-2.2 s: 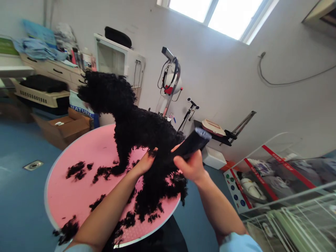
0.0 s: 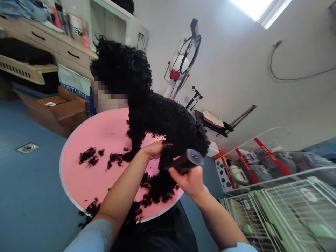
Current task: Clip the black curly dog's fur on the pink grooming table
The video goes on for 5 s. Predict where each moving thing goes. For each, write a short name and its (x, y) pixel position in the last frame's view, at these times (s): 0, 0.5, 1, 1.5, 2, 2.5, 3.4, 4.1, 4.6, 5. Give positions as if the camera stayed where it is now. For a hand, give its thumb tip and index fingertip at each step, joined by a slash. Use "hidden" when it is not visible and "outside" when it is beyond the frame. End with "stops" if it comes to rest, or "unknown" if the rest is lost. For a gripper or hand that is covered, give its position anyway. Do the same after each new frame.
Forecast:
black electric hair clipper: (185, 161) (179, 147) (163, 158) (197, 173) (201, 176) (205, 173) (209, 167) (192, 165) (187, 175) (211, 173)
left hand: (174, 146)/(173, 148) (164, 138)/(163, 140) unknown
right hand: (171, 166)/(176, 160) (164, 148)/(172, 145) (157, 160)/(164, 153) (191, 178)/(195, 166) (188, 175)/(195, 169) (194, 171)/(202, 166) (199, 165)/(203, 160) (178, 170)/(184, 164) (174, 175)/(182, 168) (200, 172)/(207, 167)

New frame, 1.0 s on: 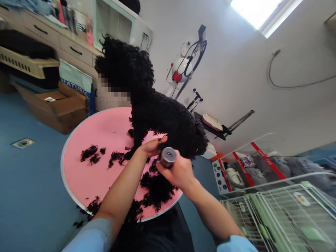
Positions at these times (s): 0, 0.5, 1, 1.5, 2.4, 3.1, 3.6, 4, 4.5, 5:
black electric hair clipper: (167, 158) (200, 174) (203, 178) (206, 174) (211, 169) (194, 166) (189, 176) (213, 175) (225, 168) (200, 162)
right hand: (161, 160)/(167, 154) (195, 179)/(198, 167) (191, 176)/(197, 170) (196, 172)/(204, 167) (202, 167)/(205, 162) (180, 171)/(186, 165) (177, 176)/(185, 169) (202, 174)/(208, 168) (204, 166)/(218, 158) (190, 169)/(193, 162)

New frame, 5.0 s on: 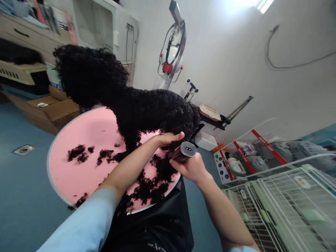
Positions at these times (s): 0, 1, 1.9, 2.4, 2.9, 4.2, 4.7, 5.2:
black electric hair clipper: (183, 152) (178, 163) (193, 157) (196, 151) (188, 163) (199, 107) (206, 122) (206, 139)
black curly dog: (142, 111) (144, 111) (157, 115) (156, 116) (151, 119) (150, 119) (151, 115) (154, 112)
left hand: (186, 134)/(182, 141) (185, 139)/(184, 139) (179, 146)/(176, 145) (169, 141)/(165, 144) (162, 150)/(156, 144) (154, 124)/(151, 122) (154, 122)/(149, 121) (171, 134)/(174, 131)
right hand: (172, 160)/(176, 153) (170, 172)/(171, 162) (183, 163)/(188, 156) (190, 153)/(193, 147) (181, 169)/(183, 161) (191, 115)/(194, 112) (200, 126)/(199, 119) (211, 137)/(206, 136)

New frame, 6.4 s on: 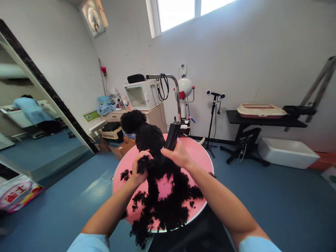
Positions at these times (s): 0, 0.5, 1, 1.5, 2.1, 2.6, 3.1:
black electric hair clipper: (171, 140) (173, 146) (192, 152) (194, 152) (191, 161) (195, 165) (198, 165)
right hand: (162, 148)/(166, 145) (163, 150)/(166, 150) (173, 156)/(173, 153) (178, 156)/(178, 153) (176, 163)/(180, 155) (175, 167)/(178, 160) (179, 164)/(184, 158)

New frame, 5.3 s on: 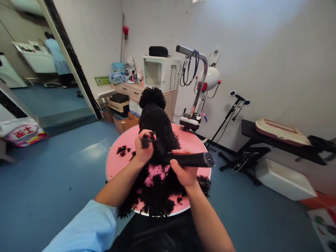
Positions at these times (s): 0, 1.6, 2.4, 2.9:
black electric hair clipper: (190, 160) (198, 161) (180, 142) (174, 154)
black curly dog: (156, 130) (154, 133) (148, 132) (146, 132)
left hand: (151, 130)/(152, 135) (157, 145)/(157, 141) (137, 144)/(140, 142) (137, 144)/(141, 140)
right hand: (173, 161)/(181, 154) (185, 162)/(190, 154) (163, 142)/(167, 138) (156, 153)/(161, 147)

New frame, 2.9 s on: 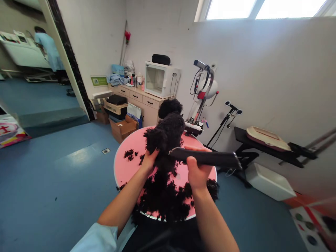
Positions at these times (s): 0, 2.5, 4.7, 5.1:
black electric hair clipper: (205, 157) (192, 186) (179, 172) (196, 172)
right hand: (186, 156)/(190, 151) (178, 178)/(186, 169) (171, 171)/(176, 167) (178, 170)/(186, 166)

